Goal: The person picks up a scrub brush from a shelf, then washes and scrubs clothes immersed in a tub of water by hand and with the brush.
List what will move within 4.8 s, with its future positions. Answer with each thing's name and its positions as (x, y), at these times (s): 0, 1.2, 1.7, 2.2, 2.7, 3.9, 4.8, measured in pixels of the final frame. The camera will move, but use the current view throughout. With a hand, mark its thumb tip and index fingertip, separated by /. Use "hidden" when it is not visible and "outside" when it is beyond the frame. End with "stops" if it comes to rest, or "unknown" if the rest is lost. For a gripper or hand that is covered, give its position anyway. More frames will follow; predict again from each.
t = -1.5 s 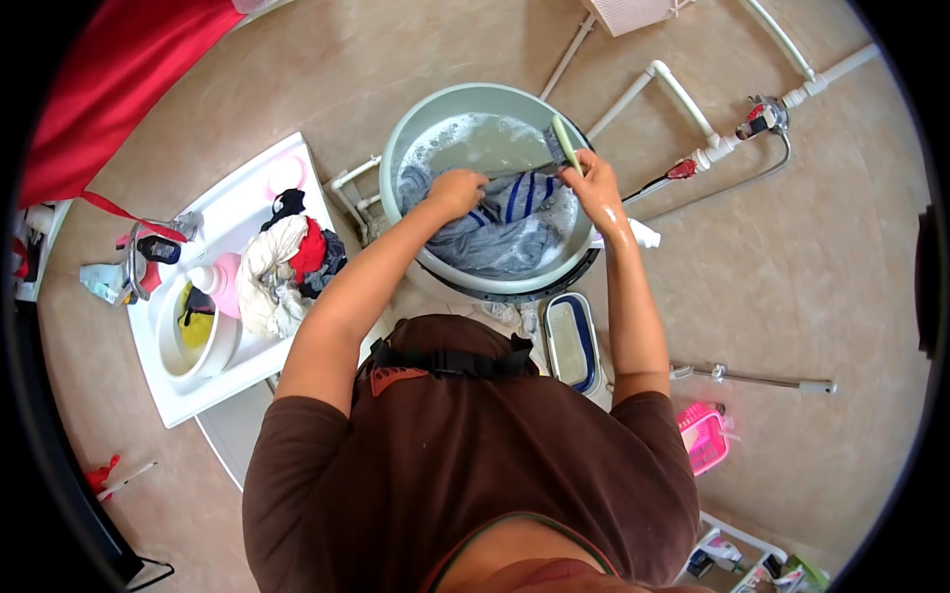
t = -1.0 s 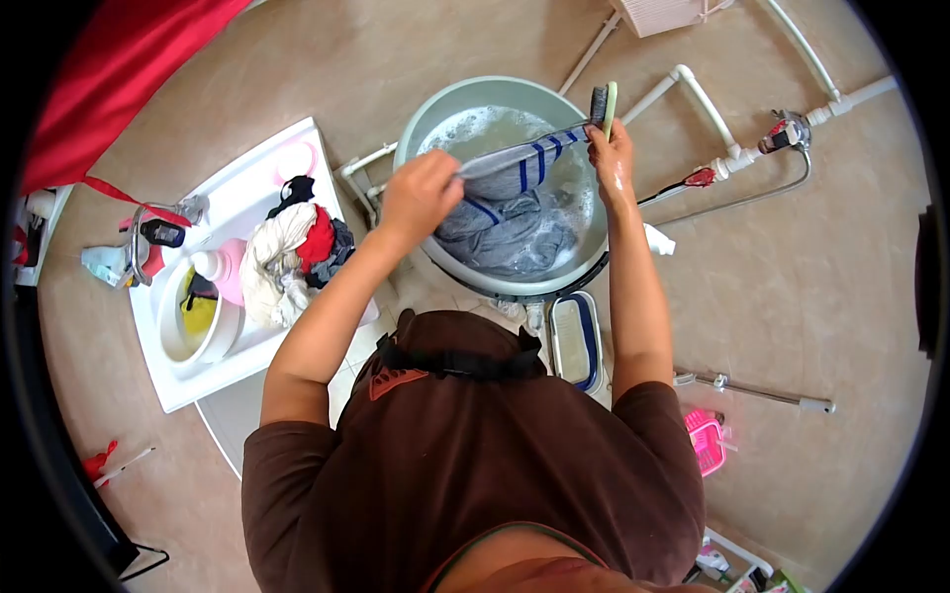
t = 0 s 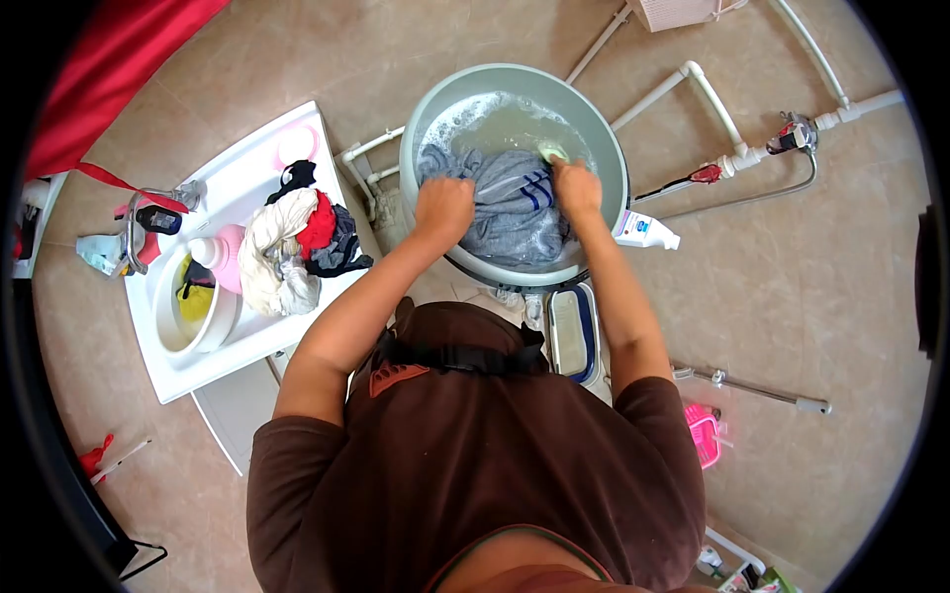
pale green scrub brush: (557, 157) (580, 162) (595, 168) (538, 165) (594, 131) (513, 149) (630, 124)
grey garment with blue stripes: (508, 203) (508, 207) (504, 210) (489, 198) (526, 204) (504, 212) (526, 177)
left hand: (467, 204)/(464, 196) (477, 145)/(480, 159) (526, 143)/(532, 138) (540, 240)/(550, 232) (497, 158)/(495, 150) (479, 191)/(466, 181) (493, 61)/(488, 59)
right hand: (558, 171)/(552, 158) (583, 172)/(588, 165) (578, 180)/(575, 182) (542, 184)/(541, 177) (574, 155)/(572, 143) (524, 165)/(527, 141) (611, 140)/(602, 130)

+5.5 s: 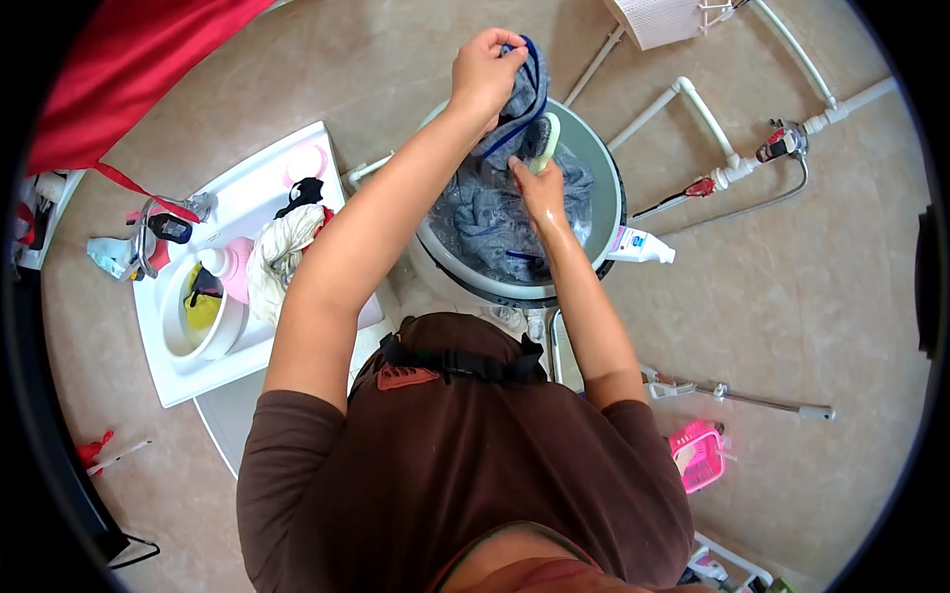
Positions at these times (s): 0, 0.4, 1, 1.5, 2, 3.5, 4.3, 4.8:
pale green scrub brush: (545, 144) (592, 146) (575, 135) (532, 163) (515, 166) (581, 196) (573, 205) (573, 205)
grey garment with blue stripes: (505, 185) (513, 215) (516, 205) (504, 211) (502, 211) (514, 205) (486, 183) (497, 209)
left hand: (525, 52)/(521, 49) (468, 164)/(468, 162) (477, 144)/(468, 143) (441, 165)/(448, 174) (446, 168)/(451, 178) (465, 158)/(466, 158) (564, 192)/(543, 186) (505, 167)/(494, 158)
right hand: (516, 161)/(518, 165) (572, 160)/(578, 171) (565, 143)/(583, 132) (533, 168)/(537, 170) (514, 173)/(515, 168) (580, 207)/(590, 195) (532, 161)/(507, 153) (512, 168)/(522, 152)

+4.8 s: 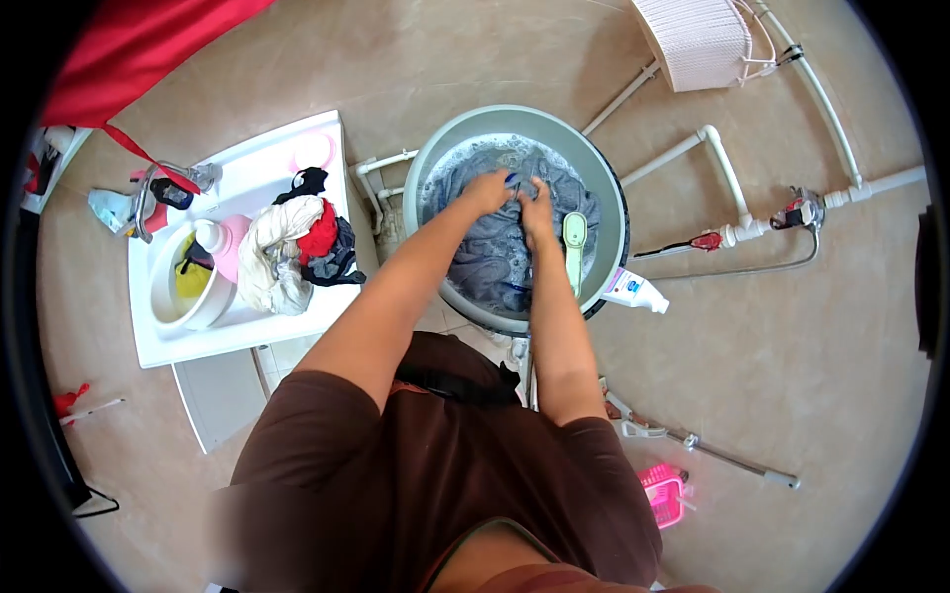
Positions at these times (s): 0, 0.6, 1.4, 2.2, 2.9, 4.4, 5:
grey garment with blue stripes: (497, 231) (484, 213) (484, 227) (496, 230) (510, 240) (490, 221) (501, 225)
left hand: (513, 190)/(503, 179) (585, 235)/(560, 222) (571, 194)/(544, 185) (544, 138)/(512, 152) (516, 160)/(510, 163) (562, 183)/(541, 179) (517, 130)/(502, 138)
right hand: (519, 193)/(533, 178) (529, 191)/(510, 189) (536, 181)/(513, 177) (535, 182)/(517, 182) (584, 188)/(578, 183) (523, 182)/(511, 181) (557, 183)/(528, 181)

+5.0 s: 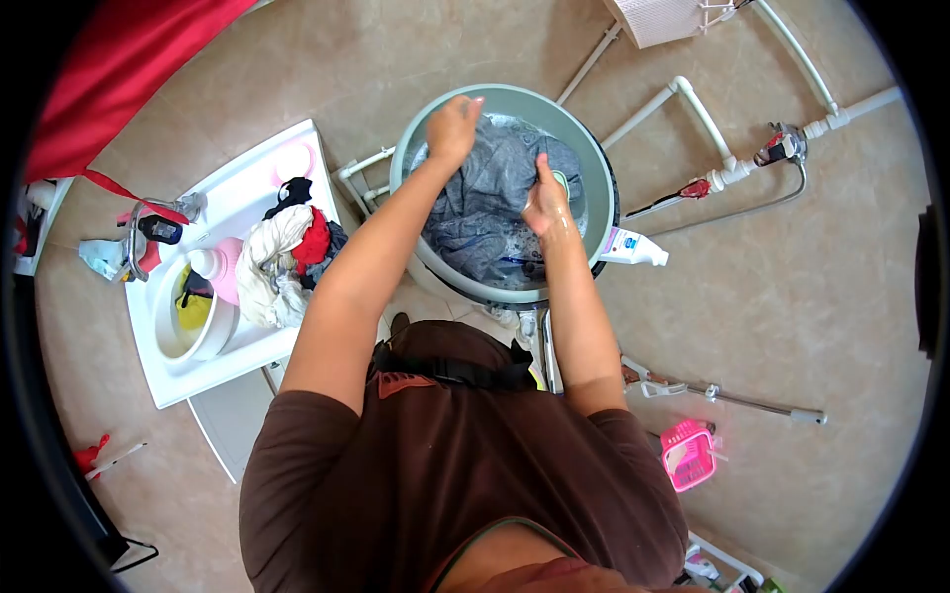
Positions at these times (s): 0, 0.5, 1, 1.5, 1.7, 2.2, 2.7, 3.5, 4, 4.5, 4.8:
pale green scrub brush: (563, 193) (563, 193) (563, 193) (563, 193) (563, 193) (563, 193) (553, 196) (536, 178) (536, 184) (519, 181) (501, 209)
grey garment with blue stripes: (490, 200) (481, 214) (493, 198) (489, 214) (479, 195) (477, 188) (501, 203) (499, 202) (502, 201) (500, 211) (505, 189)
left hand: (491, 105)/(477, 116) (552, 153)/(523, 162) (477, 100)/(470, 124) (488, 168)/(485, 157) (552, 177)/(537, 175) (563, 174)/(536, 182) (471, 146)/(473, 154) (450, 177)/(464, 181) (447, 176)/(459, 179) (466, 177)/(459, 172) (481, 180)/(466, 176)
right hand: (538, 150)/(510, 154) (521, 153)/(494, 153) (549, 154)/(536, 153) (500, 177)/(504, 168) (532, 156)/(511, 154) (519, 154)/(497, 155) (550, 160)/(565, 146) (533, 185)/(538, 178) (533, 192)/(533, 184) (522, 192)/(522, 185) (509, 219)/(506, 211)

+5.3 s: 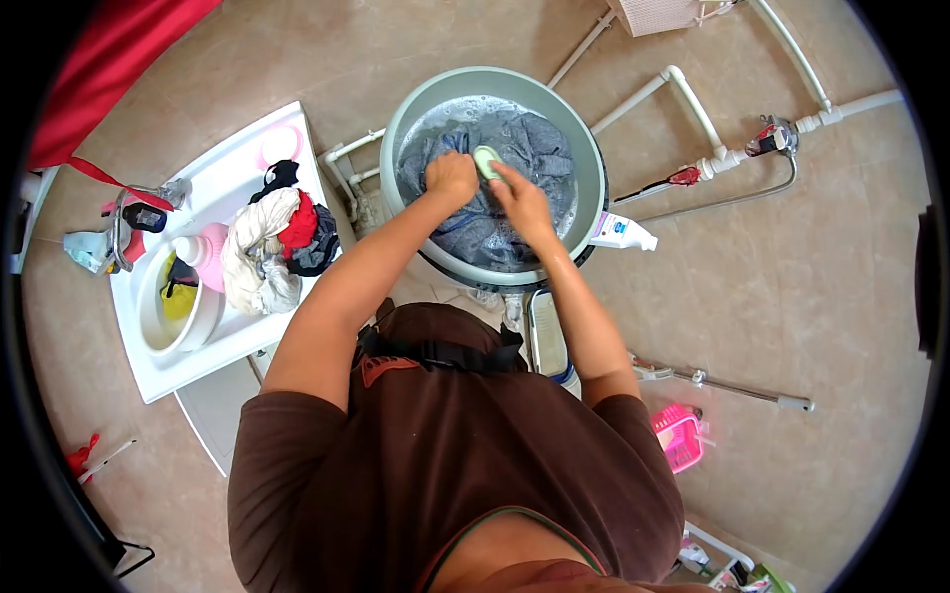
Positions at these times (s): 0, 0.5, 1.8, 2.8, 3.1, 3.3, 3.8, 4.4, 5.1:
pale green scrub brush: (490, 166) (473, 156) (534, 171) (544, 160) (501, 132) (486, 143) (475, 138) (462, 180) (531, 161)
left hand: (470, 174)/(461, 174) (446, 188)/(433, 189) (447, 179)/(434, 194) (424, 192)/(413, 199) (428, 193)/(422, 188) stops
right hand: (500, 184)/(500, 167) (481, 176)/(479, 165) (530, 181)/(526, 171) (538, 166)/(547, 159) (492, 148)/(526, 129) (482, 158)/(499, 150) (484, 164)/(482, 144) (476, 188)/(474, 181) (528, 172)/(527, 164)

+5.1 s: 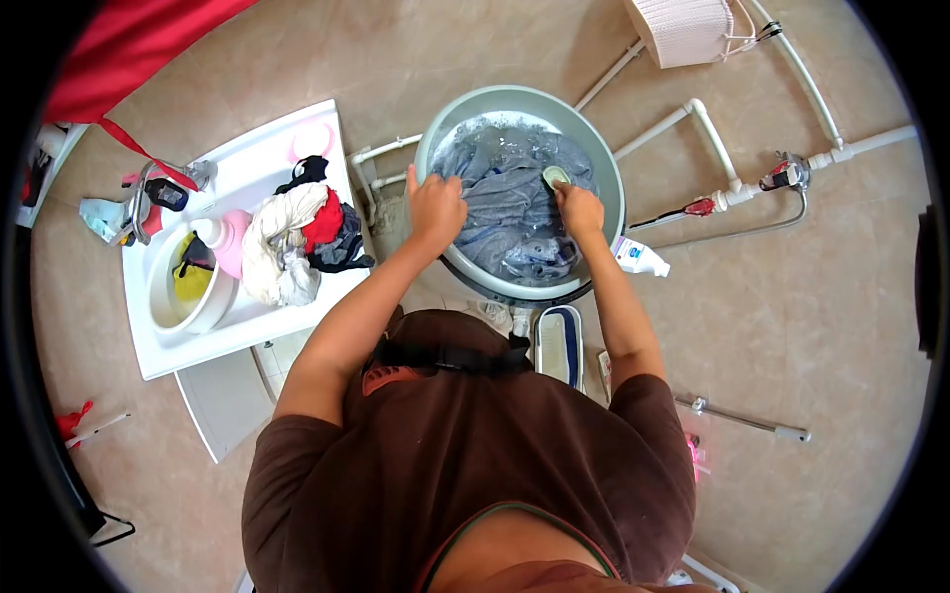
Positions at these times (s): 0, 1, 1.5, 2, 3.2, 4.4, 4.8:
pale green scrub brush: (558, 181) (551, 175) (559, 178) (558, 175) (537, 141) (489, 192) (510, 167)
left hand: (457, 196)/(457, 192) (465, 193)/(456, 196) (465, 190)/(457, 197) (468, 196)/(460, 195) (472, 167)/(479, 172) (455, 168)/(462, 171) (458, 171)/(459, 173)
right hand: (554, 191)/(553, 184) (544, 184)/(543, 179) (551, 187)/(552, 181) (553, 180)/(563, 182) (540, 159)/(540, 139) (504, 198)/(501, 188) (518, 185)/(514, 174)

